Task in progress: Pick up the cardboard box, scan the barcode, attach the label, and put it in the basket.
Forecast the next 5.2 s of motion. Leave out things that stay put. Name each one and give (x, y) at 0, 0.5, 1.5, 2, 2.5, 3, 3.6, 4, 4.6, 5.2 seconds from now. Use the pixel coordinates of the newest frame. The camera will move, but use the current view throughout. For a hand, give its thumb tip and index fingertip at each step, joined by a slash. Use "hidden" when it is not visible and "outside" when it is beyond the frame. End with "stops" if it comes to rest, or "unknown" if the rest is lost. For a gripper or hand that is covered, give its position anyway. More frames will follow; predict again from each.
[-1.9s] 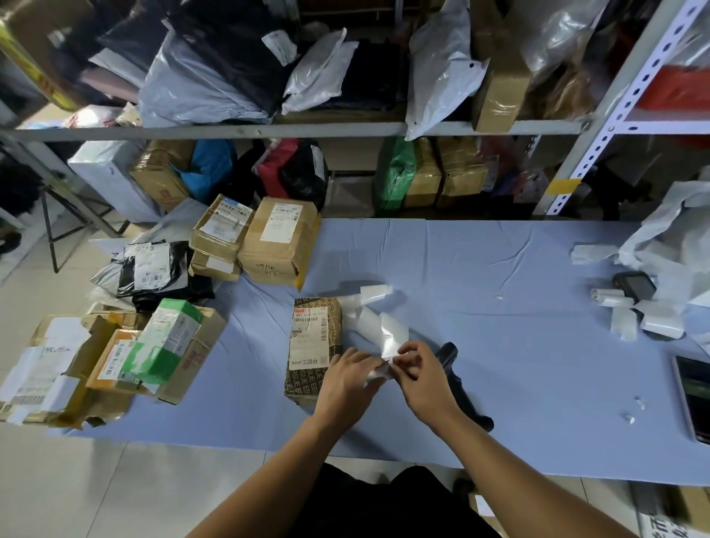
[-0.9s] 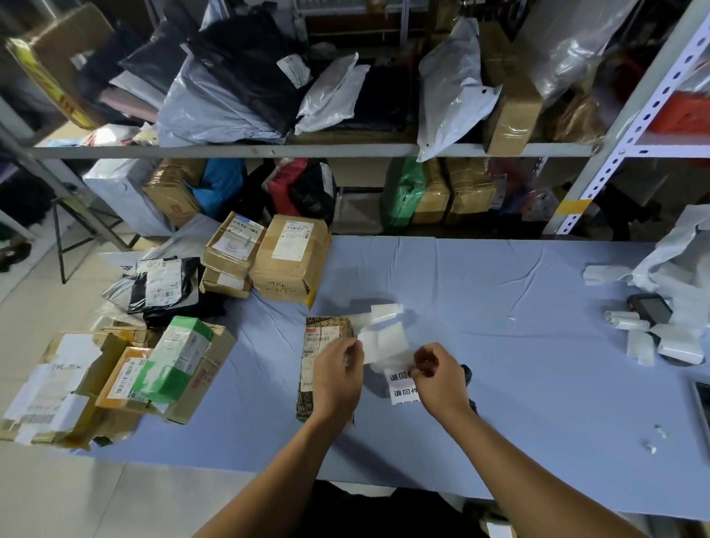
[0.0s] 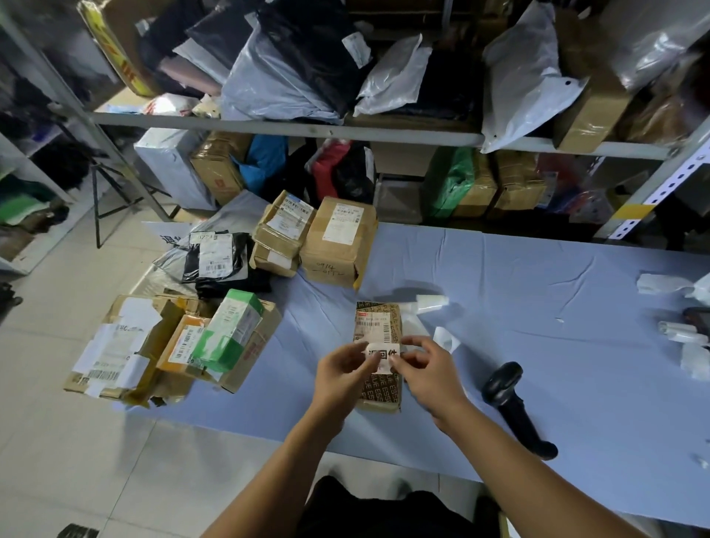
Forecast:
dark patterned cardboard box: (378, 351) (378, 351) (378, 351) (376, 346) (362, 335) (215, 348) outside outside (55, 337) (138, 357)
white sticker with black characters: (383, 355) (371, 363) (373, 361) (371, 359) (360, 346) (203, 366) outside outside (59, 353) (139, 371)
left hand: (378, 355)/(373, 348) (360, 353)/(359, 358) (365, 365)/(366, 353) (372, 350)/(360, 348) (349, 345)/(348, 327) (189, 369)/(186, 340) outside outside (28, 351)/(40, 335) (121, 368)/(126, 354)
right hand: (391, 355)/(398, 340) (378, 358)/(384, 359) (375, 361)/(378, 350) (374, 357)/(391, 357) (371, 344)/(383, 335) (223, 358)/(247, 338) outside outside (41, 351)/(69, 340) (129, 367)/(149, 360)

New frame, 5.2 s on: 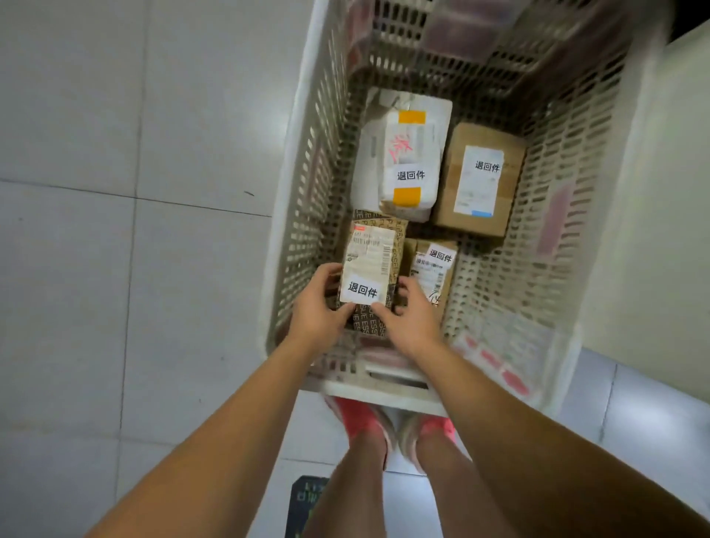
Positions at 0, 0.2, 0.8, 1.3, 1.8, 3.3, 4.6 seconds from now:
dark patterned cardboard box: (371, 272) (368, 269) (382, 293) (382, 293) hidden hidden hidden
white sticker with black characters: (363, 291) (362, 291) (422, 459) hidden hidden hidden hidden
left hand: (354, 308)/(348, 271) (356, 306)/(345, 274) (391, 327)/(432, 231) unknown
right hand: (372, 304)/(396, 276) (372, 302)/(393, 274) (546, 328)/(557, 247) unknown

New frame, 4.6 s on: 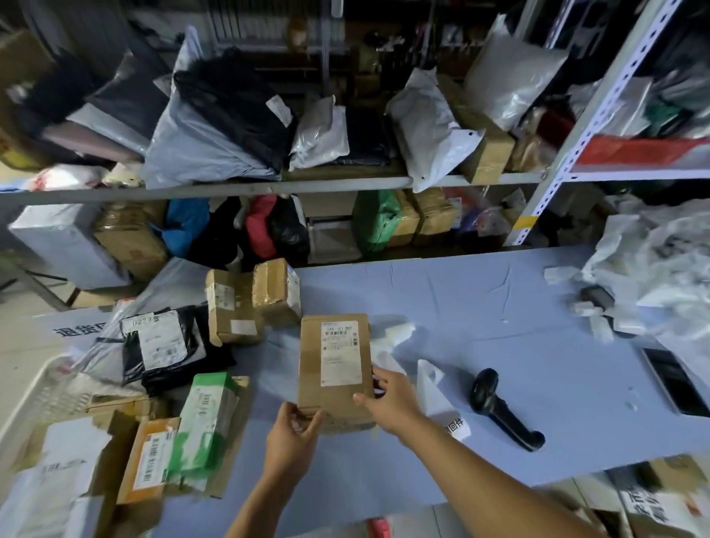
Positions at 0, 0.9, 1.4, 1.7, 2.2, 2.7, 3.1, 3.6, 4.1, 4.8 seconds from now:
plain brown cardboard box with white shipping label: (336, 369) (361, 388) (367, 386) (367, 390) (359, 393) (358, 395) (359, 394) (361, 396) (364, 395) (365, 381)
black handheld barcode scanner: (501, 409) (501, 409) (496, 405) (491, 388) (418, 389) (426, 397) (432, 397) (443, 395) (484, 383) (497, 394)
left hand: (322, 411)/(312, 411) (393, 427)/(331, 411) (398, 424)/(340, 408) (395, 426)/(338, 411) (387, 426)/(331, 412) (384, 429)/(329, 414) (385, 428)/(330, 414) (384, 428)/(329, 415) (386, 426)/(329, 415) (388, 413)/(331, 403)
right hand: (354, 399)/(356, 371) (466, 379)/(466, 368) (496, 415)/(501, 395) (481, 384)/(488, 391) (399, 372)/(400, 392) (407, 387)/(408, 407) (407, 384)/(407, 400) (414, 377)/(420, 399) (460, 386)/(469, 380) (472, 407)/(495, 395)

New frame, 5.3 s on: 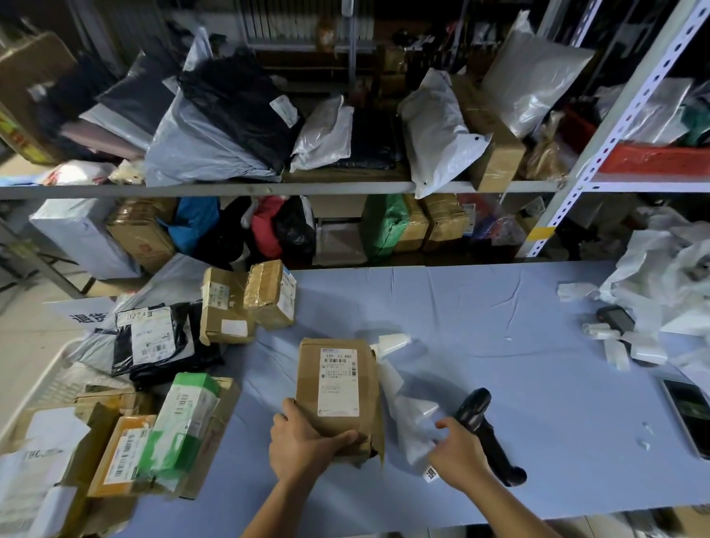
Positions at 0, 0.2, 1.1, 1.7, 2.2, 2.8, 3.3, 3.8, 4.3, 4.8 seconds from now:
white strip of labels: (413, 419) (418, 421) (393, 396) (387, 387) (385, 381) (396, 369) stops
white sticker with black characters: hidden hidden hidden hidden (368, 393) (326, 379) (341, 405) (328, 430) (333, 407) (336, 403)
left hand: (359, 431)/(303, 414) (359, 430)/(302, 414) (386, 393)/(388, 388) (382, 385)/(386, 381) (376, 387)/(385, 389) (330, 369)/(335, 371) (352, 416)/(347, 404) (326, 427)/(318, 411) (321, 399)/(321, 387) (329, 399)/(325, 403)
right hand: (434, 449)/(433, 425) (435, 458)/(436, 423) (393, 384)/(393, 372) (386, 387)/(381, 383) (382, 385)/(378, 388) (428, 403)/(434, 391) (351, 394)/(363, 374) (332, 429)/(343, 401) (344, 398)/(348, 385) (342, 401)/(344, 397)

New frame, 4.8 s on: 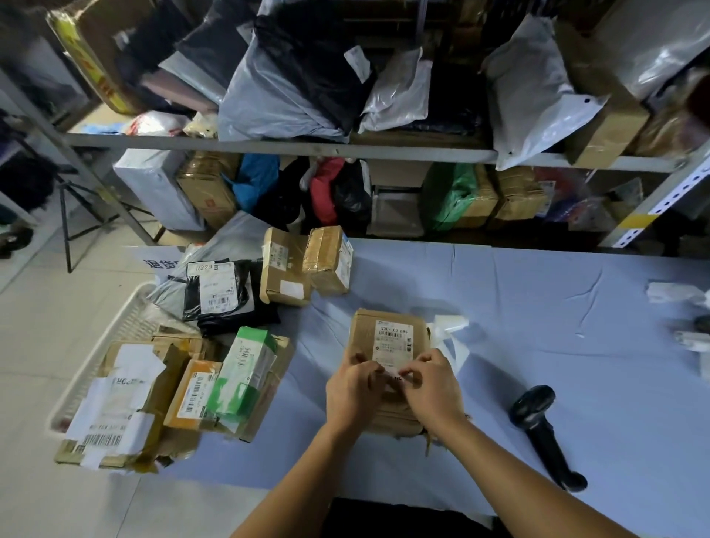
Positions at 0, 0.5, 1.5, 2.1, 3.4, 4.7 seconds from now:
plain brown cardboard box with white shipping label: (388, 366) (390, 368) (268, 432) outside outside (159, 404)
white sticker with black characters: (392, 378) (390, 379) (272, 436) outside outside (156, 416)
left hand: (386, 373)/(380, 376) (382, 375)/(357, 360) (254, 456)/(223, 420) outside outside (133, 415)/(137, 399)
right hand: (398, 377)/(399, 373) (405, 372)/(416, 367) (288, 426)/(299, 404) outside outside (156, 412)/(175, 404)

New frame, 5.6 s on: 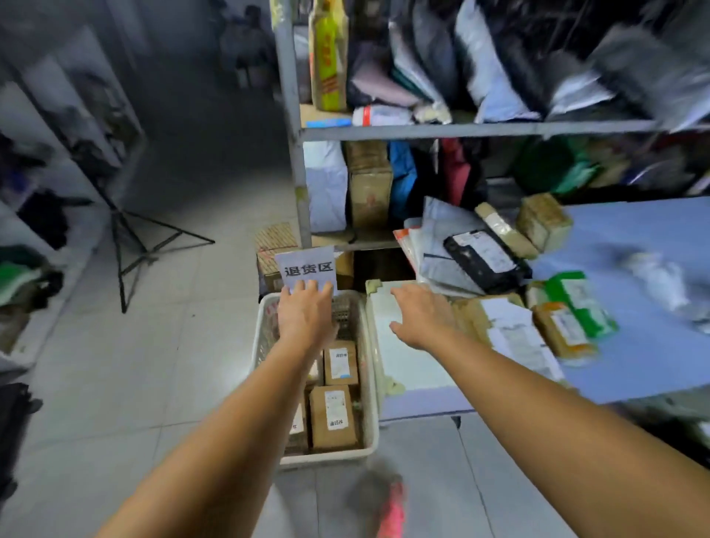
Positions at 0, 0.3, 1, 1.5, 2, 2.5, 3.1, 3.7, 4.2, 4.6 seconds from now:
green and white box: (580, 303) (580, 303) (580, 303) (581, 304) (649, 281) (684, 305) (675, 310) (681, 305) (665, 300) (659, 293)
left hand: (332, 315)/(327, 287) (411, 301)/(409, 262) (637, 308)/(617, 284) (624, 336)/(572, 289) (702, 310)/(657, 270) outside/(694, 294) outside/(691, 314) outside outside/(689, 311) outside/(682, 304)
right hand: (391, 319)/(394, 292) (486, 309)/(490, 279) (690, 302)/(689, 272) (611, 301)/(603, 300) (682, 278)/(671, 274) outside/(705, 302) outside outside outside outside

